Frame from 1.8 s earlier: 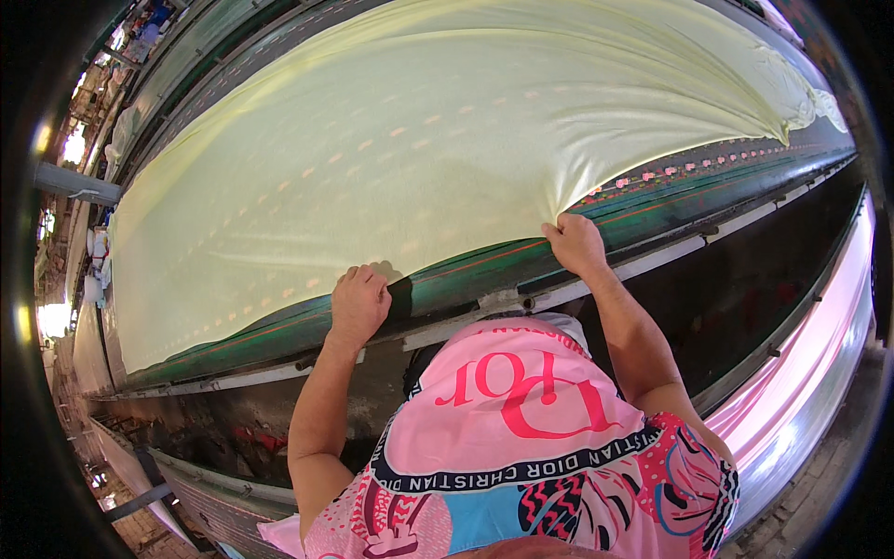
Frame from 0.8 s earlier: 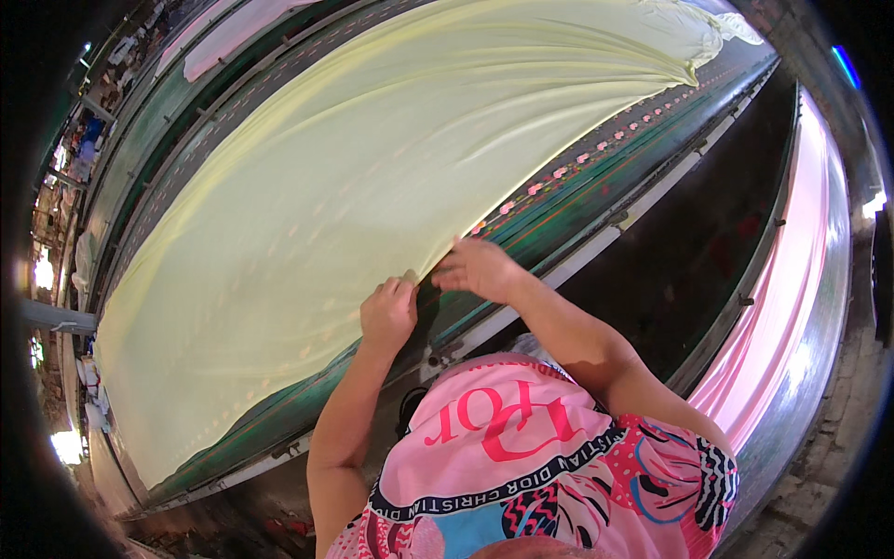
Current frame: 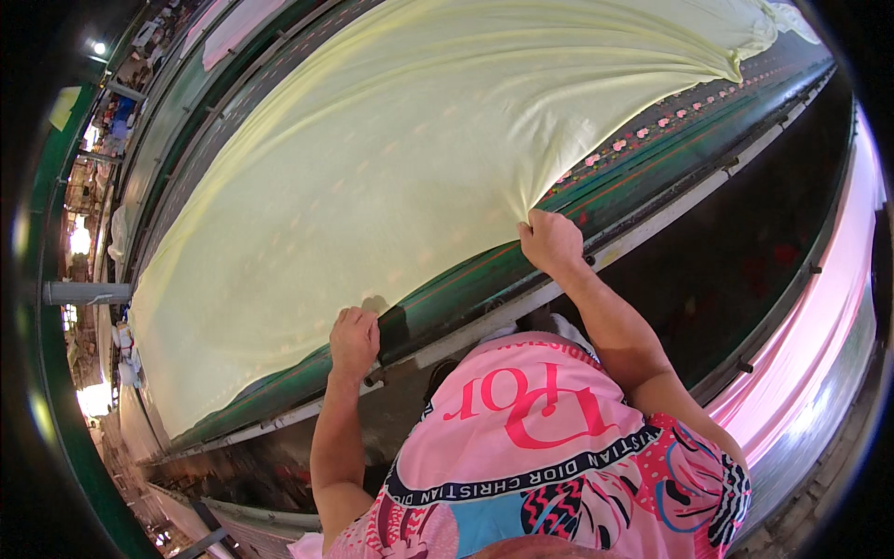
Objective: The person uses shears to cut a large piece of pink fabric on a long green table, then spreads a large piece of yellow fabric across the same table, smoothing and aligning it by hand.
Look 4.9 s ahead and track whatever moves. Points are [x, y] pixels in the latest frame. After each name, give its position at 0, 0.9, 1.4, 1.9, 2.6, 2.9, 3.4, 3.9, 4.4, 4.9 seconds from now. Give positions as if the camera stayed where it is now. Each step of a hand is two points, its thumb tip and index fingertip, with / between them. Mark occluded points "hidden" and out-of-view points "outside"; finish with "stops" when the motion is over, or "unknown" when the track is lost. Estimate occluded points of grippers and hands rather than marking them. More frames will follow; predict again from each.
large pale yellow fabric: [405, 161] [465, 119] [498, 92] [512, 98] [558, 67] [586, 53] [599, 63] [607, 66] [616, 42] [616, 42]
left hand: [373, 321]/[372, 318] [508, 235]/[503, 232] [499, 234]/[496, 232] [502, 248]/[500, 245] [623, 159]/[618, 155] [614, 163]/[610, 162] [614, 174]/[610, 170] [635, 178]/[631, 168] [643, 205]/[640, 205] [621, 212]/[629, 231]
right hand: [521, 225]/[535, 231] [567, 176]/[555, 173] [605, 125]/[613, 134] [634, 161]/[643, 171] [639, 139]/[629, 152] [680, 84]/[670, 85] [706, 107]/[713, 117] [718, 117]/[725, 124] [693, 33]/[693, 35] outside

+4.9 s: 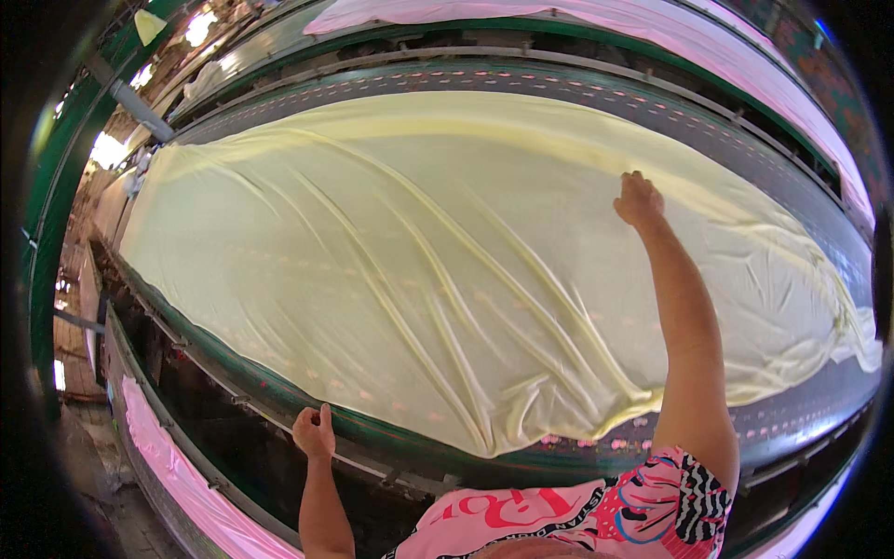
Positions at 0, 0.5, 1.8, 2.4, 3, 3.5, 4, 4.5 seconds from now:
large pale yellow fabric: [489, 266] [479, 267] [439, 268] [505, 308] [496, 299] [525, 296] [528, 317] [568, 299]
left hand: [324, 407]/[318, 420] [325, 417]/[317, 432] [320, 406]/[319, 424] [377, 421]/[377, 419] [415, 411]/[414, 407] [412, 415]/[411, 413] [414, 426]/[413, 422] [511, 453]/[526, 440]
right hand: [621, 196]/[625, 183] [611, 153]/[616, 158] [625, 204]/[630, 187] [630, 424]/[631, 413] [443, 447]/[437, 439] [596, 397]/[590, 400] [600, 438]/[602, 447] [592, 432]/[591, 441]

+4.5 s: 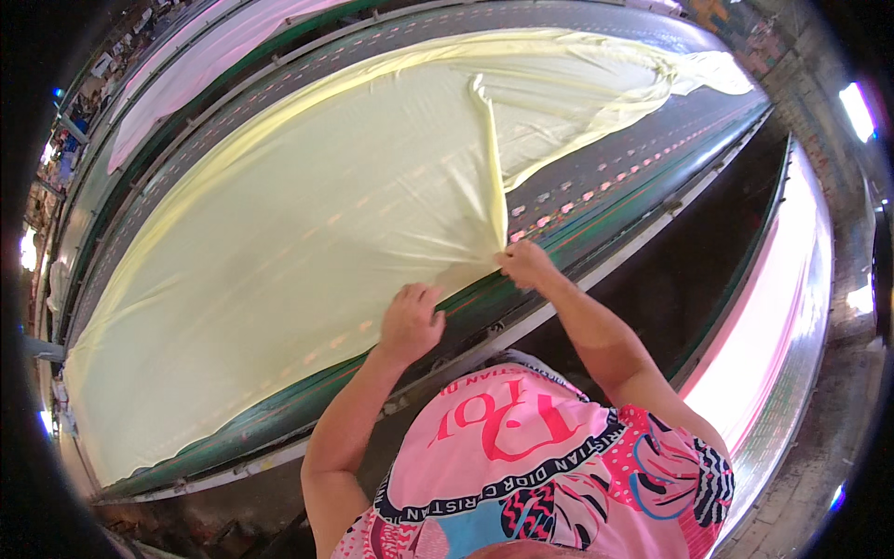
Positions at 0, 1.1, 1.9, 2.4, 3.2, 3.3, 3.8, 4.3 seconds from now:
large pale yellow fabric: [391, 182] [493, 149] [516, 145] [550, 117] [554, 107] [559, 107] [614, 110] [620, 109]
left hand: [441, 313]/[439, 290] [476, 280]/[475, 275] [503, 277]/[498, 271] [617, 187]/[614, 184] [622, 197]/[621, 196] [624, 199]/[623, 199] [622, 192]/[622, 191] [617, 202]/[616, 202]
right hand: [497, 258]/[506, 269] [596, 187]/[599, 198] [616, 205]/[623, 211] [658, 176]/[659, 178] [626, 117]/[612, 112] [643, 107]/[628, 103] [697, 134]/[701, 139] [689, 152]/[690, 156]

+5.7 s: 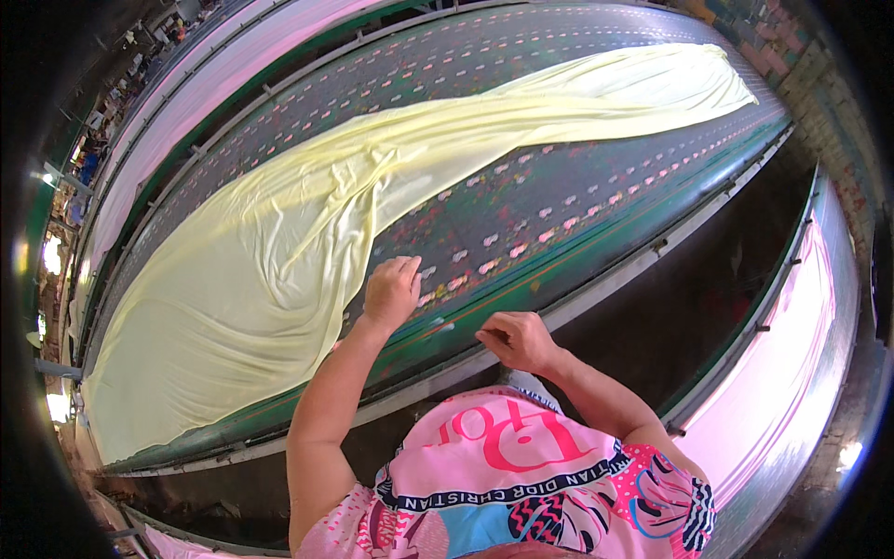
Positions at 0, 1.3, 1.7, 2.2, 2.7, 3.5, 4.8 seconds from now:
large pale yellow fabric: [314, 224] [462, 160] [538, 148] [610, 138] [589, 93] [574, 76] [664, 88]
left hand: [418, 273]/[418, 259] [451, 307]/[449, 302] [489, 282]/[487, 275] [648, 226]/[637, 216] [646, 66]/[634, 47] [654, 133]/[636, 136] [659, 150]/[658, 145]
right hand: [481, 338]/[490, 334] [586, 113]/[560, 103] [690, 119]/[669, 111] [683, 167]/[657, 166] [650, 179]/[639, 167] [644, 96]/[644, 86] [743, 117]/[728, 101]

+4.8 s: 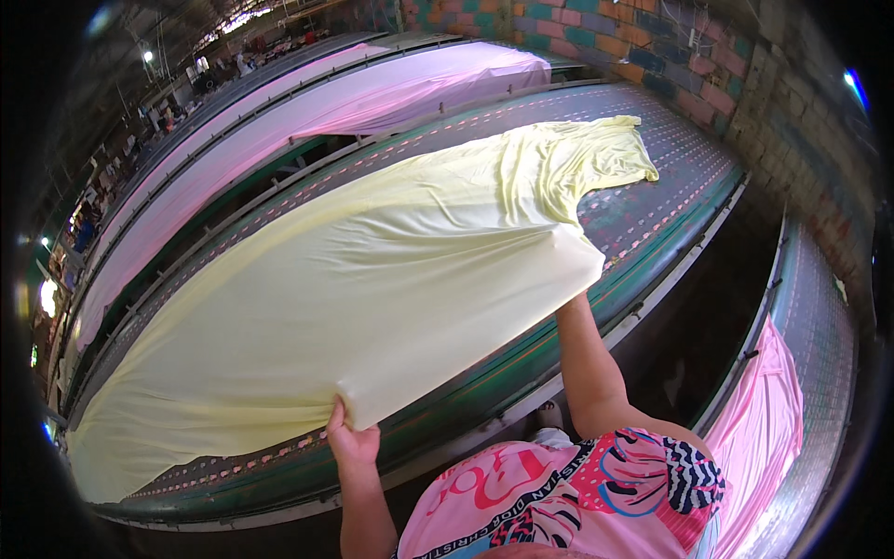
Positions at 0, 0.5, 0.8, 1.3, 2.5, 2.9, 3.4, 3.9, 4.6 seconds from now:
large pale yellow fabric: [391, 279] [492, 228] [542, 205] [571, 180] [647, 170] [681, 107] [636, 131] [601, 153] [636, 140]
left hand: [333, 397]/[341, 385] [403, 375]/[414, 375] [512, 315]/[516, 305] [559, 225]/[556, 223] [678, 200]/[675, 207] [682, 102]/[670, 97] [702, 137]/[691, 137] [682, 176]/[682, 181] [704, 160]/[698, 160]
right hand: [589, 247]/[561, 229] [629, 184]/[607, 175] [618, 218]/[591, 213] [611, 250]/[613, 269] [707, 173]/[699, 164] [677, 190]/[667, 185] [609, 137]/[602, 132] [607, 117]/[604, 113] [648, 136]/[638, 146]

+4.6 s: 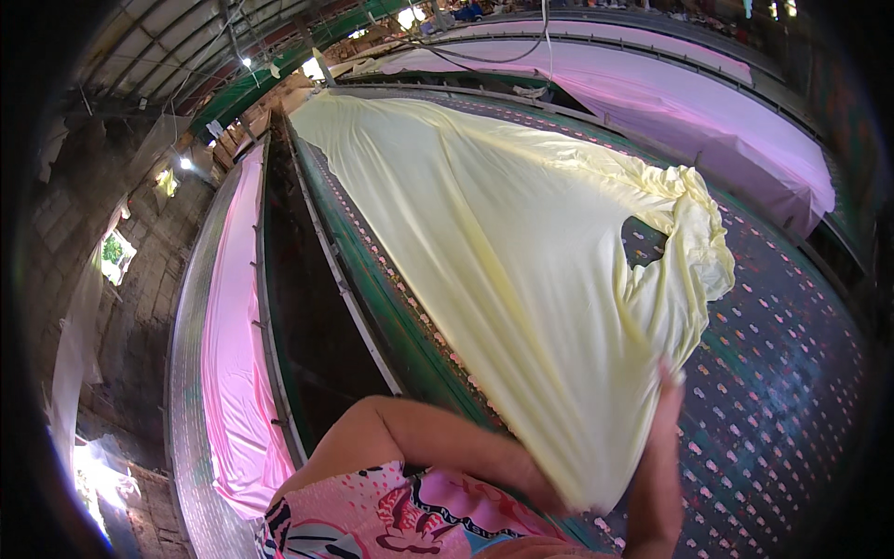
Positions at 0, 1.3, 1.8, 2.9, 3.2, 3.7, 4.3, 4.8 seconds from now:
large pale yellow fabric: [524, 252] [597, 266] [604, 205] stops
left hand: [592, 496]/[604, 482] [658, 526]/[641, 539] [556, 520]/[556, 519] [372, 321]/[378, 329] [371, 320]/[380, 326] [342, 257]/[349, 263] [329, 226]/[332, 228] [322, 194]/[323, 199]
right hand: [677, 361]/[654, 350] [740, 447]/[756, 436] [685, 470]/[706, 452] [473, 396]/[479, 397] [456, 379]/[466, 387] [410, 312]/[417, 317] [388, 273]/[395, 276] [368, 235]/[375, 239]

